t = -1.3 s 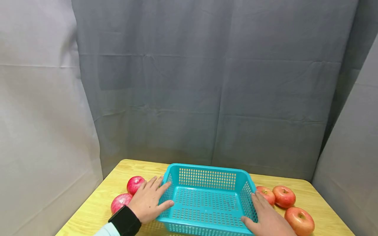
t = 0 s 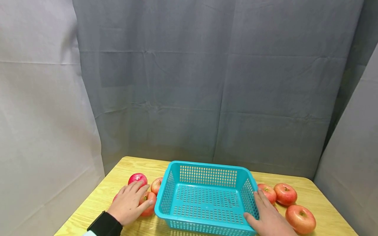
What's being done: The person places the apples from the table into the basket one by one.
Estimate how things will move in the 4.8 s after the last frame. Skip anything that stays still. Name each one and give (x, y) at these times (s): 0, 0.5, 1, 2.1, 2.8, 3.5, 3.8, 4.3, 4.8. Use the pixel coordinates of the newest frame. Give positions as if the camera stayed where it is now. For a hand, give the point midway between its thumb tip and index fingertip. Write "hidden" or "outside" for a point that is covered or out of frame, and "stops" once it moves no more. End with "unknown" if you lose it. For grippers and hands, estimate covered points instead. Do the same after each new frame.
left hand: (158, 191) (152, 192) (147, 192) (145, 190) (142, 195) (141, 197) (139, 197) (140, 194) (142, 190)

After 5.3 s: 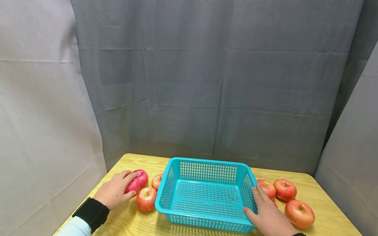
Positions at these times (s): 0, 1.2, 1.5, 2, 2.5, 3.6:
dark red apple: (131, 186) (145, 178) (150, 178) (155, 176) (167, 173) (201, 171)
left hand: (145, 182) (158, 175) (162, 174) (168, 173) (180, 171) (212, 169)

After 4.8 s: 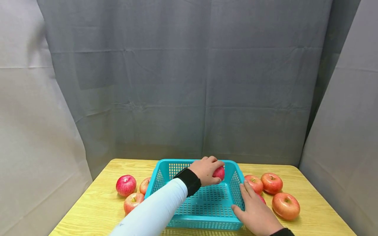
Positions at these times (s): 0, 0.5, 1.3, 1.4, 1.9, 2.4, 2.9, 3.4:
dark red apple: (217, 172) (224, 175) (226, 179) (226, 180) (225, 181) stops
left hand: (226, 171) (235, 173) (237, 178) (237, 179) (236, 181) (236, 181) (232, 179) (222, 176)

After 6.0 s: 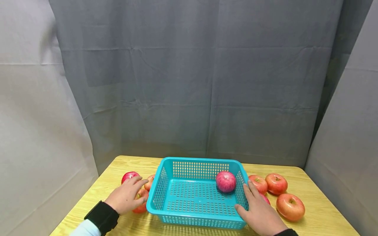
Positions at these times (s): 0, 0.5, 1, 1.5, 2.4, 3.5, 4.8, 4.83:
orange-red apple: (139, 201) (139, 201) (139, 201) (139, 200) (135, 194) (144, 176) (175, 171) (176, 171)
left hand: (155, 187) (155, 193) (156, 196) (155, 197) (149, 192) (156, 173) (187, 171) (188, 171)

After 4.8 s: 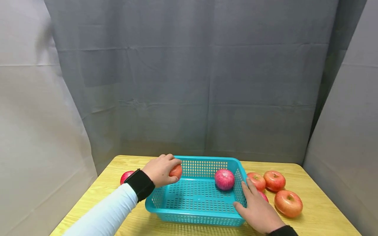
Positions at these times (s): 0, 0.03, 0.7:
orange-red apple: (174, 170) (175, 170) (191, 171)
left hand: (185, 170) (186, 170) (202, 170)

